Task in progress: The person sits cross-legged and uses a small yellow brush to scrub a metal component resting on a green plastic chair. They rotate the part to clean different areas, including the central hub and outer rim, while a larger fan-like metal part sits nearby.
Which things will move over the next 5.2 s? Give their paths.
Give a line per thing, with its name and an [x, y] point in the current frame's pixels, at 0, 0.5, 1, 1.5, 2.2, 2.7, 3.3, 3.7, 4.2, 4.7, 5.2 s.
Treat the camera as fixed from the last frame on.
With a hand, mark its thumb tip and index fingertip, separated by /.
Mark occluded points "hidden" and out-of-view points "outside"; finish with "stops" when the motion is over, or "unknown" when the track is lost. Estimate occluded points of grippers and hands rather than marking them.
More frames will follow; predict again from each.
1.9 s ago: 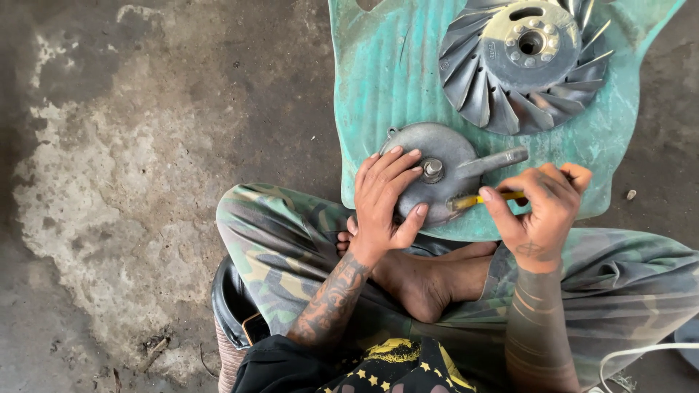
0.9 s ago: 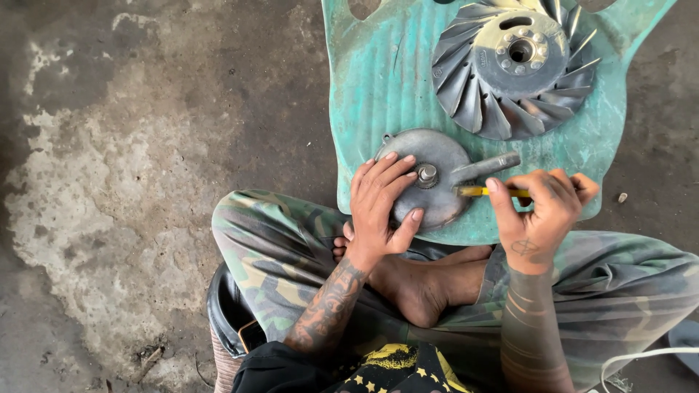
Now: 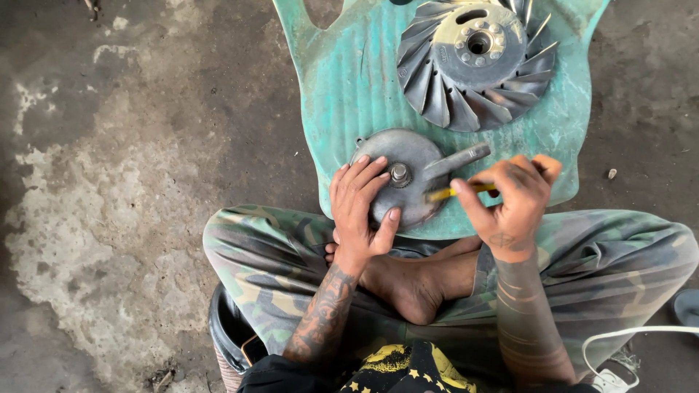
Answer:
right hand: [450, 176]/[471, 189] [455, 170]/[475, 187] [460, 166]/[476, 185] [449, 180]/[470, 192] [451, 177]/[472, 190] [459, 169]/[474, 185] [455, 171]/[472, 184] [448, 182]/[469, 190] [453, 171]/[473, 183] [461, 167]/[477, 181] [453, 172]/[473, 185]

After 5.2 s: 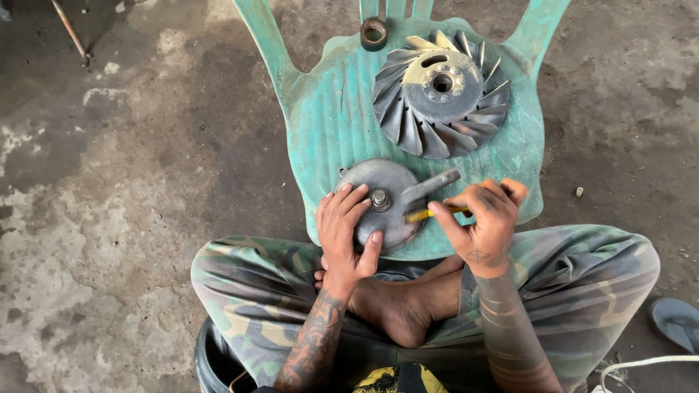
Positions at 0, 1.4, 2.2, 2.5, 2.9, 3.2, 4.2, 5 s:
small yellow-handled wire brush: [452, 210] [456, 208] [460, 209] [460, 203] [468, 188] [464, 199] [474, 186] [466, 203]
left hand: [379, 233]/[372, 199] [375, 241]/[371, 203] [370, 246]/[372, 209] [368, 244]/[369, 210] [369, 237]/[368, 205] [371, 244]/[372, 209] [375, 236]/[374, 202] [370, 245]/[374, 208]
right hand: [427, 197]/[447, 208] [428, 199]/[451, 206] [430, 205]/[453, 211] [431, 197]/[453, 206] [440, 178]/[460, 186] [437, 190]/[456, 199] [449, 178]/[469, 180] [438, 189]/[458, 202]

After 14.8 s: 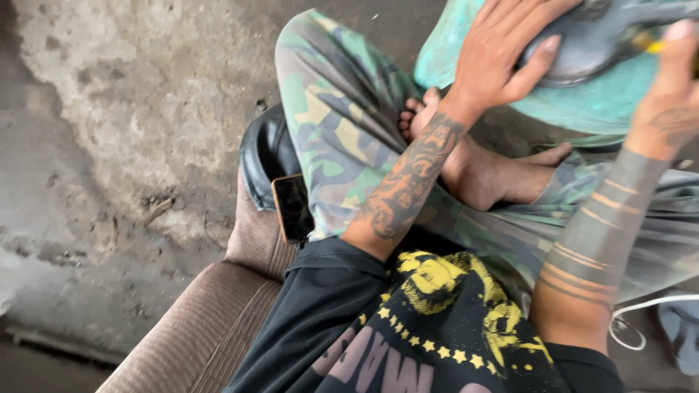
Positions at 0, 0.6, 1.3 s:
small yellow-handled wire brush: hidden [683, 48] outside
left hand: [553, 40]/[571, 3] [568, 34]/outside [566, 34]/outside

